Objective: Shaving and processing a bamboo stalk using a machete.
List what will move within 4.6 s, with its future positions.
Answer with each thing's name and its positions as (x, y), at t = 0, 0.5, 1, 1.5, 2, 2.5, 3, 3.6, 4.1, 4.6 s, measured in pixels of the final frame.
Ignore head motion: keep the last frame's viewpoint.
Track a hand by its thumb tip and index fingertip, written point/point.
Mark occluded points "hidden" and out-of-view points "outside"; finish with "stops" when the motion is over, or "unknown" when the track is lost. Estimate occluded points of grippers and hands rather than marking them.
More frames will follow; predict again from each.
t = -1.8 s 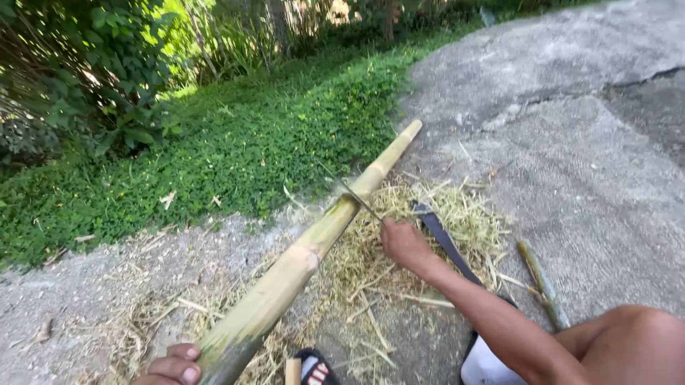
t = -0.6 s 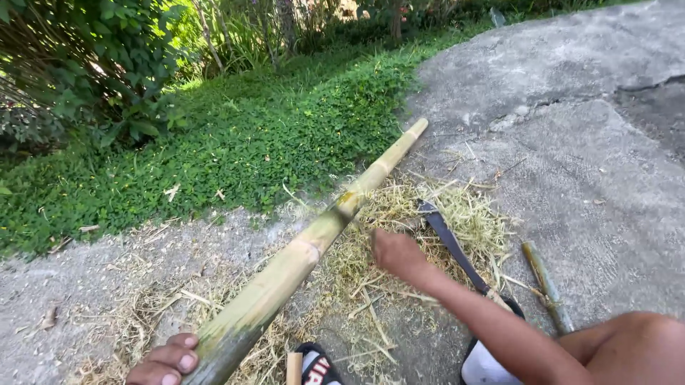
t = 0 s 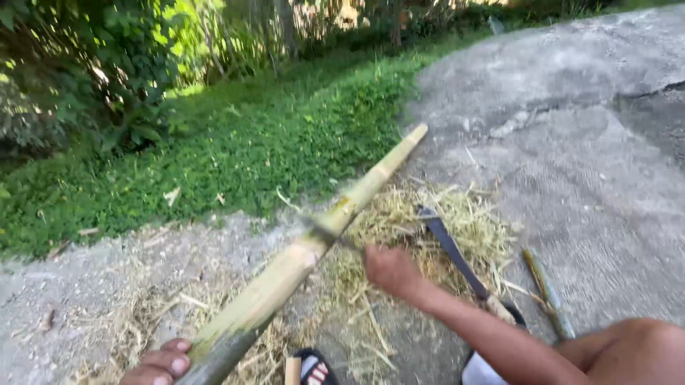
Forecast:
short narrow machete knife: (337, 238) (350, 210) (332, 239) (342, 216) (330, 237) (362, 194) (325, 237) (361, 216) (322, 236) (319, 247)
left hand: outside/(157, 381) outside/(160, 383) (146, 384)/(158, 377) outside/(141, 377) outside/(139, 375) outside/(153, 375) outside/(146, 368) outside/(143, 381) (141, 384)/(151, 369) outside/(149, 373)
right hand: (373, 245)/(376, 250) (376, 236)/(380, 241) (367, 251)/(374, 261) (368, 235)/(372, 244) (366, 244)/(372, 254) (384, 228)/(387, 233) (362, 254)/(366, 261) (381, 239)/(384, 250) (362, 261)/(367, 267) (356, 259)/(362, 265)

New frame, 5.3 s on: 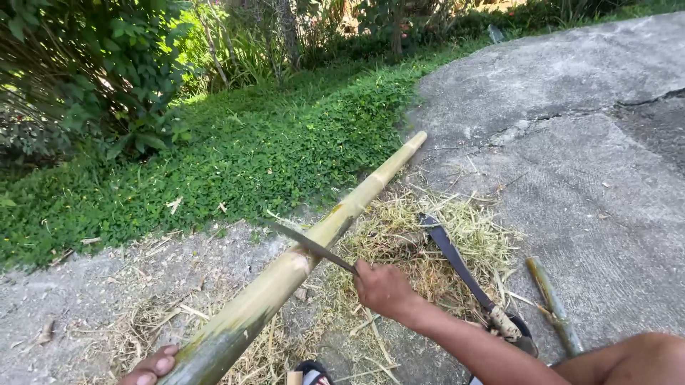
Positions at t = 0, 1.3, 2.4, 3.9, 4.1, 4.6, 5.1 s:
short narrow machete knife: (323, 252) (358, 212) (316, 257) (342, 221) (315, 245) (332, 240) (351, 214)
left hand: outside/(151, 371) outside/(143, 381) outside/(139, 384) outside (155, 381)/(127, 374) outside/(125, 373) outside/(123, 373)
right hand: (364, 262)/(369, 266) (381, 236)/(385, 241) (357, 263)/(362, 267) (361, 245)/(368, 254) (350, 264)/(357, 269) (353, 262)/(358, 266) (369, 245)/(373, 254)

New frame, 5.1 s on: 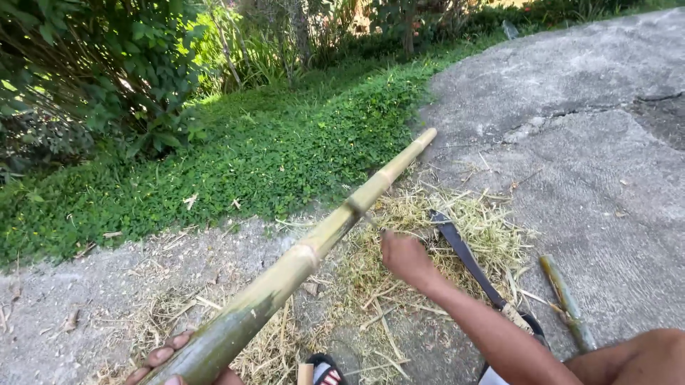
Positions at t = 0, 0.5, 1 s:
short narrow machete knife: (363, 214) (330, 248) (312, 257)
left hand: (155, 380)/(146, 361) (154, 363)/(160, 343) (167, 372)/(151, 373)
right hand: (381, 245)/(385, 253) (363, 270)/(368, 279) (353, 279)/(359, 281)

